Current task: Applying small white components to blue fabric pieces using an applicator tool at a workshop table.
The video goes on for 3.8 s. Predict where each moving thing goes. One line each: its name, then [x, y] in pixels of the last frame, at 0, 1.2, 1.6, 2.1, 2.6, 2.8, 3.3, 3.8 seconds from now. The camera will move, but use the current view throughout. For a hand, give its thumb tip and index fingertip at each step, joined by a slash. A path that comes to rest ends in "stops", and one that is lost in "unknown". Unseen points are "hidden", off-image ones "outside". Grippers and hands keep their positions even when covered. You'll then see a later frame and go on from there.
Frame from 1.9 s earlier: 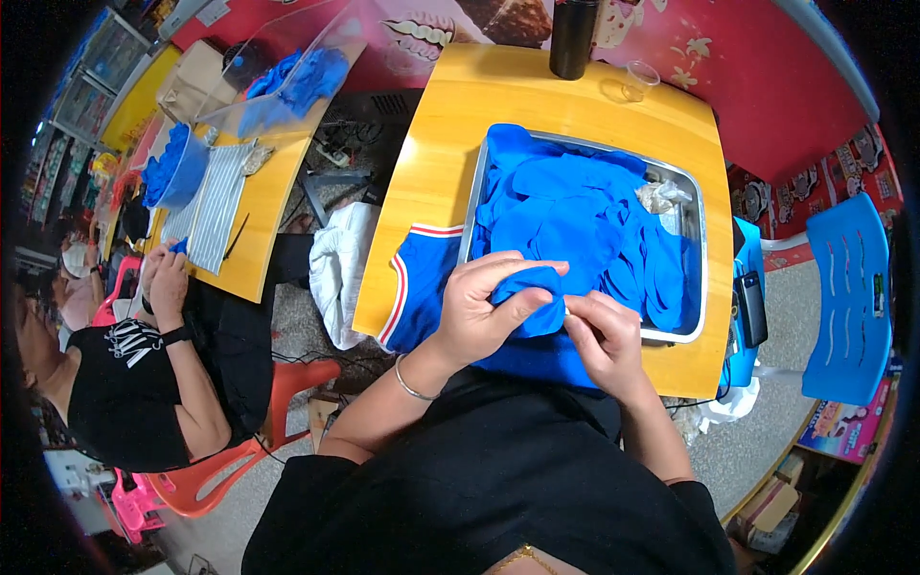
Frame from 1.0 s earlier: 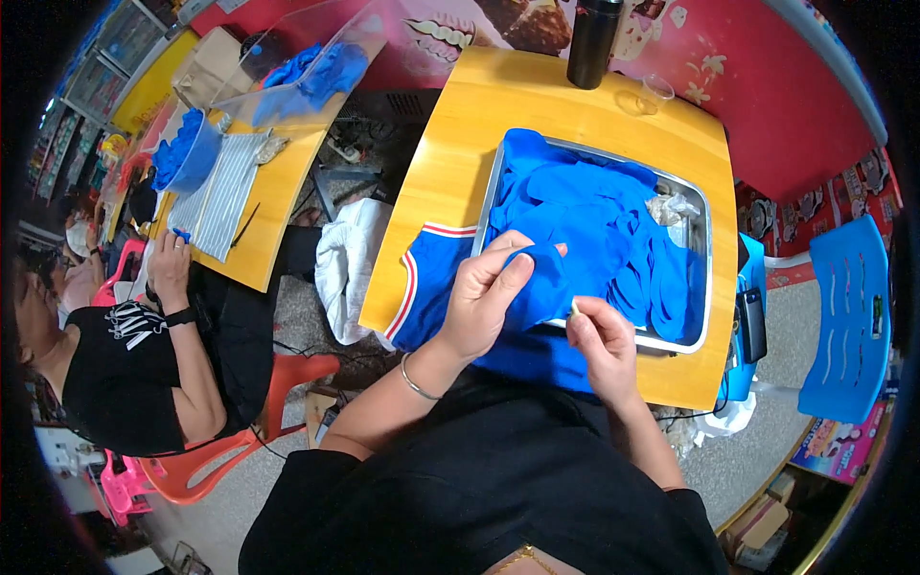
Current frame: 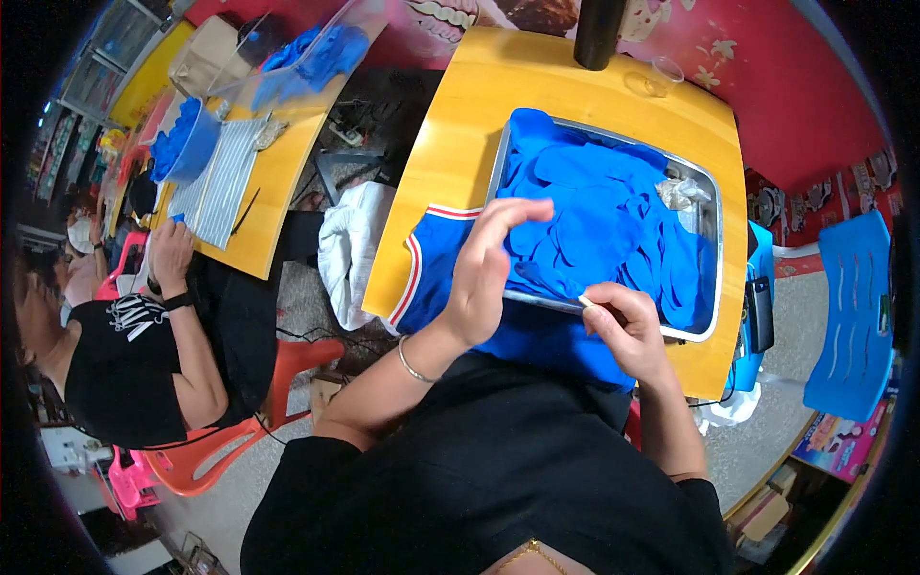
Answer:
blue fabric piece: [538, 259] [540, 292] [537, 292] [542, 292] [542, 299] [542, 306] [547, 301] [533, 318]
left hand: [511, 235]/[549, 205] [556, 270]/[569, 258] [561, 298]/[578, 266] [570, 304]/[583, 271] [554, 297]/[578, 255] [558, 300]/[580, 266] [558, 297]/[577, 251] [554, 300]/[573, 272]
right hand: [588, 306]/[578, 299] [574, 308]/[572, 306] [568, 314]/[569, 306] [573, 311]/[578, 303] [572, 310]/[575, 302] [570, 317]/[573, 313] [568, 311]/[567, 306] [560, 320]/[559, 320]

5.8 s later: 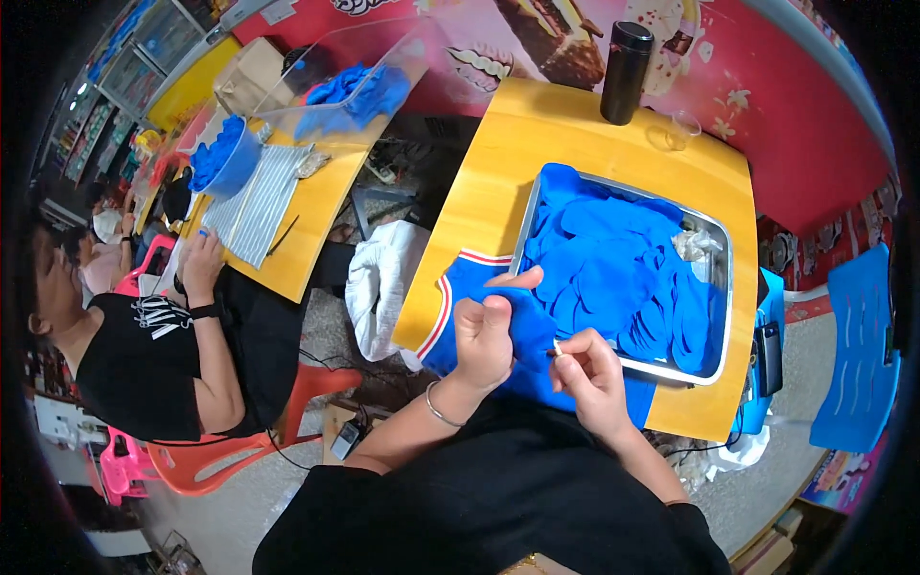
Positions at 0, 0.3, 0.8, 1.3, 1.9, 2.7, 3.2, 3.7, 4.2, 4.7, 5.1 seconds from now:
blue fabric piece: [529, 325] [531, 321] [529, 321] [541, 322] [547, 341] [557, 353] [558, 353] [559, 349] [560, 344] [559, 351] [550, 338]
wooden chopstick: [556, 346] [566, 343] [557, 351] [576, 347] [574, 348] [578, 355] [581, 353] [584, 350] [582, 346] [581, 343] [579, 340]
left hand: [499, 304]/[539, 282] [530, 312]/[547, 288] [514, 314]/[543, 287] [533, 313]/[550, 260] [541, 336]/[548, 296] [554, 349]/[558, 316] [554, 341]/[559, 312] [563, 332]/[561, 308] [570, 321]/[571, 298] [567, 328]/[566, 305] [540, 319]/[548, 297]
right hand: [562, 353]/[559, 351] [572, 350]/[569, 344] [561, 356]/[559, 354] [581, 352]/[577, 350] [580, 360]/[575, 357] [580, 356]/[574, 350] [573, 360]/[570, 353] [577, 352]/[579, 342] [576, 351]/[580, 340] [573, 357]/[574, 348] [580, 345]/[587, 337]

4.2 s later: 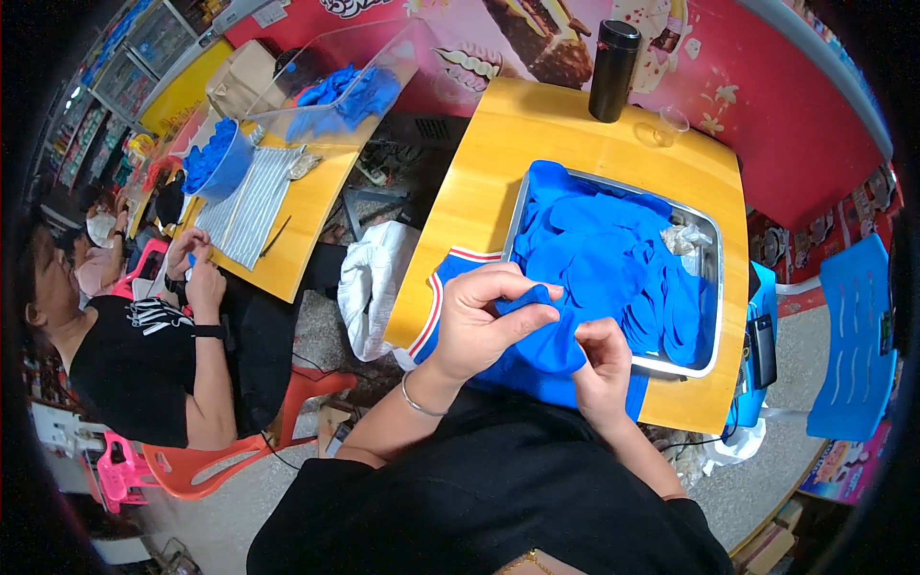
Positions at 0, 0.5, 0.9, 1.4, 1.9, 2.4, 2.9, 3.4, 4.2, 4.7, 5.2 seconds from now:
blue fabric piece: [549, 336] [546, 343] [537, 330] [540, 328] [544, 333] [541, 331] [541, 317] [550, 306] [575, 315] [546, 290] [576, 287]
wooden chopstick: [572, 339] [570, 335] [568, 332] [568, 334] [575, 327] [583, 320] [590, 313] [609, 309] [618, 323] [687, 286] [682, 280]
left hand: [558, 312]/[558, 290] [555, 319]/[553, 297] [528, 310]/[536, 289] [536, 301]/[528, 297] [543, 309]/[524, 307] [539, 304]/[526, 290] [526, 283]/[507, 287] [518, 289]/[498, 290] [550, 319]/[569, 303] [533, 290]/[530, 293] [533, 288]/[532, 265]
right hand: [566, 343]/[570, 333] [563, 349]/[563, 341] [570, 338]/[576, 329] [570, 337]/[570, 329] [570, 343]/[564, 341] [574, 340]/[574, 333] [575, 321]/[579, 304] [588, 300]/[599, 305] [615, 305]/[593, 306] [672, 309]/[692, 275] [669, 305]/[684, 276]

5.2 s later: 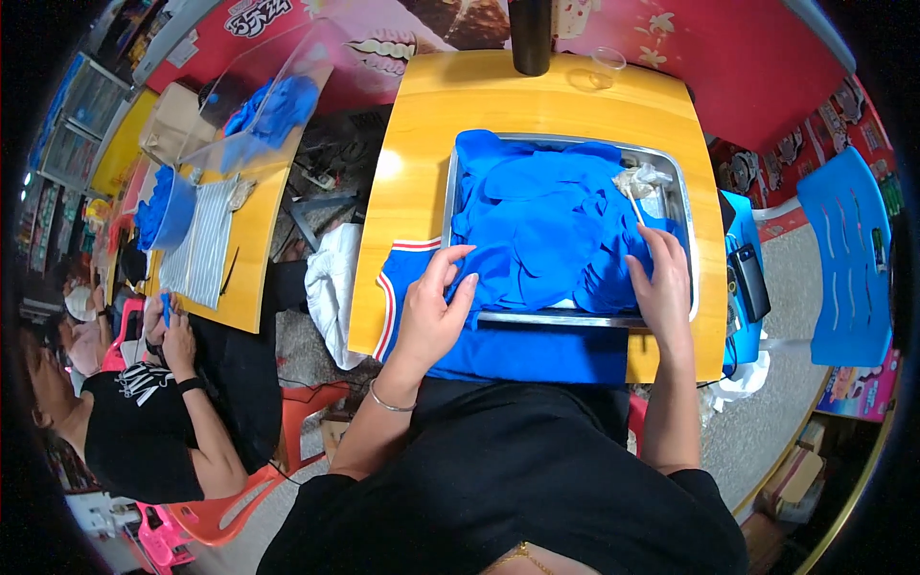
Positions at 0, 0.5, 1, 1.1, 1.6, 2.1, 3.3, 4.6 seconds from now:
wooden chopstick: [643, 230] [663, 267] stops
small clear plastic bag of glue: [640, 180] [640, 180] [632, 183] [636, 177] [611, 215] [537, 222] [591, 220] [569, 247]
left hand: [478, 272]/[472, 247] [477, 272]/[476, 247] [495, 276]/[498, 251] [497, 278]/[500, 252] [562, 265]/[547, 205] [543, 247]/[548, 219] [520, 229]/[536, 211] [543, 215]/[565, 208]
right hand: [635, 258]/[646, 224] [567, 268]/[566, 242] [652, 181]/[646, 169] [657, 168]/[655, 163] [637, 197]/[620, 185] [560, 236]/[552, 219] [604, 179]/[609, 174] [594, 199]/[589, 190]

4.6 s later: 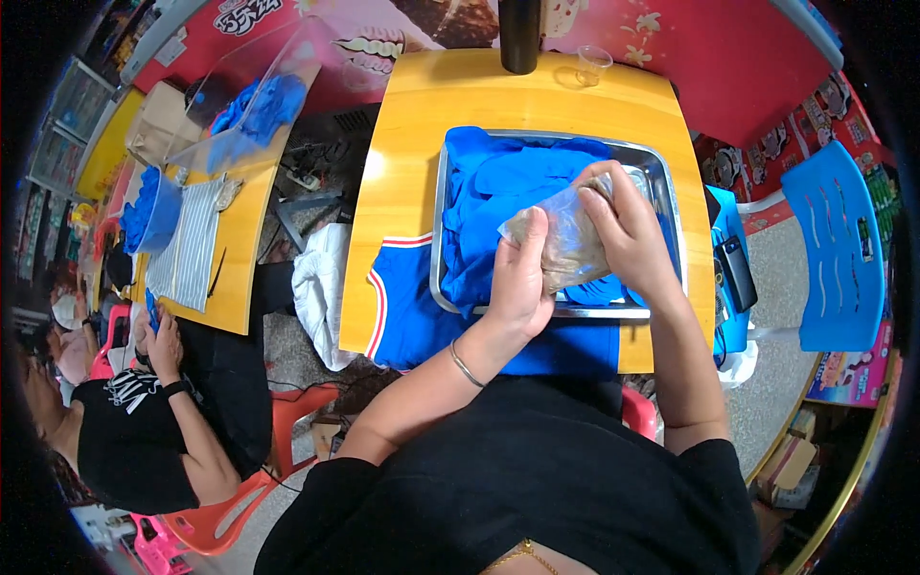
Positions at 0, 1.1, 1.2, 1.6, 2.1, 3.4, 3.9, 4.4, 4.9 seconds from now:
blue fabric piece: hidden hidden hidden hidden [495, 274] [495, 267] [498, 266] [508, 269] [519, 268]
small clear plastic bag of glue: [563, 239] [536, 274] [545, 285] [544, 303] [572, 291] [522, 310] [511, 313] [514, 308] [524, 304]
left hand: [537, 208]/[558, 201] [555, 248]/[544, 242] [557, 261]/[547, 250] [561, 282]/[544, 267] [509, 289]/[493, 270] [495, 282]/[490, 279] [501, 288]/[497, 283] [507, 292]/[504, 289] [513, 291]/[512, 286]
right hand: [588, 191]/[583, 183] [567, 304]/[554, 226] [557, 323]/[554, 243] [548, 336]/[569, 300] [583, 302]/[594, 295] [541, 318]/[549, 307] [528, 315]/[535, 306] [529, 305]/[538, 299] [530, 298]/[543, 281]

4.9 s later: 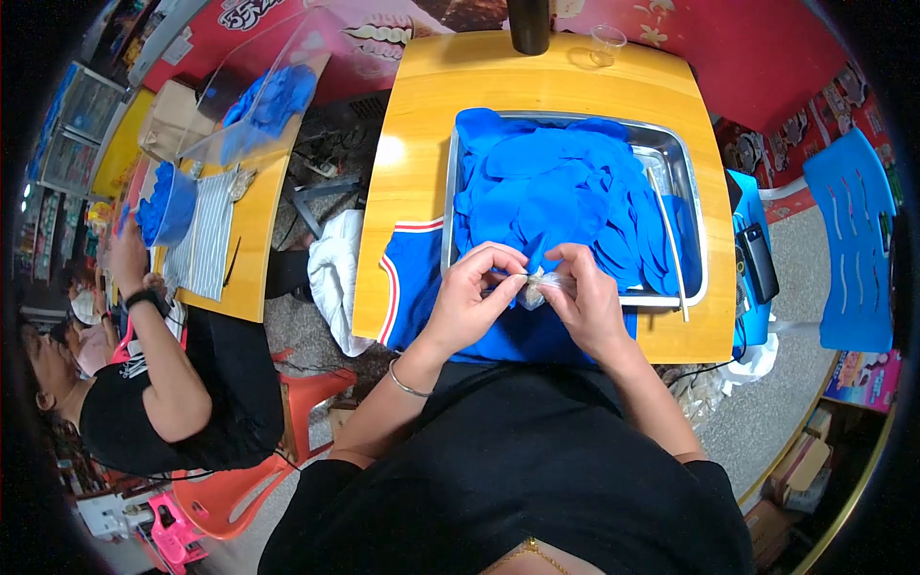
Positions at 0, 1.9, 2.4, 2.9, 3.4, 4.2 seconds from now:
right hand: [542, 284]/[555, 267] [555, 270]/[561, 268] [553, 260]/[554, 254] [548, 261]/[546, 250] [549, 266]/[542, 255] [555, 277]/[559, 268]

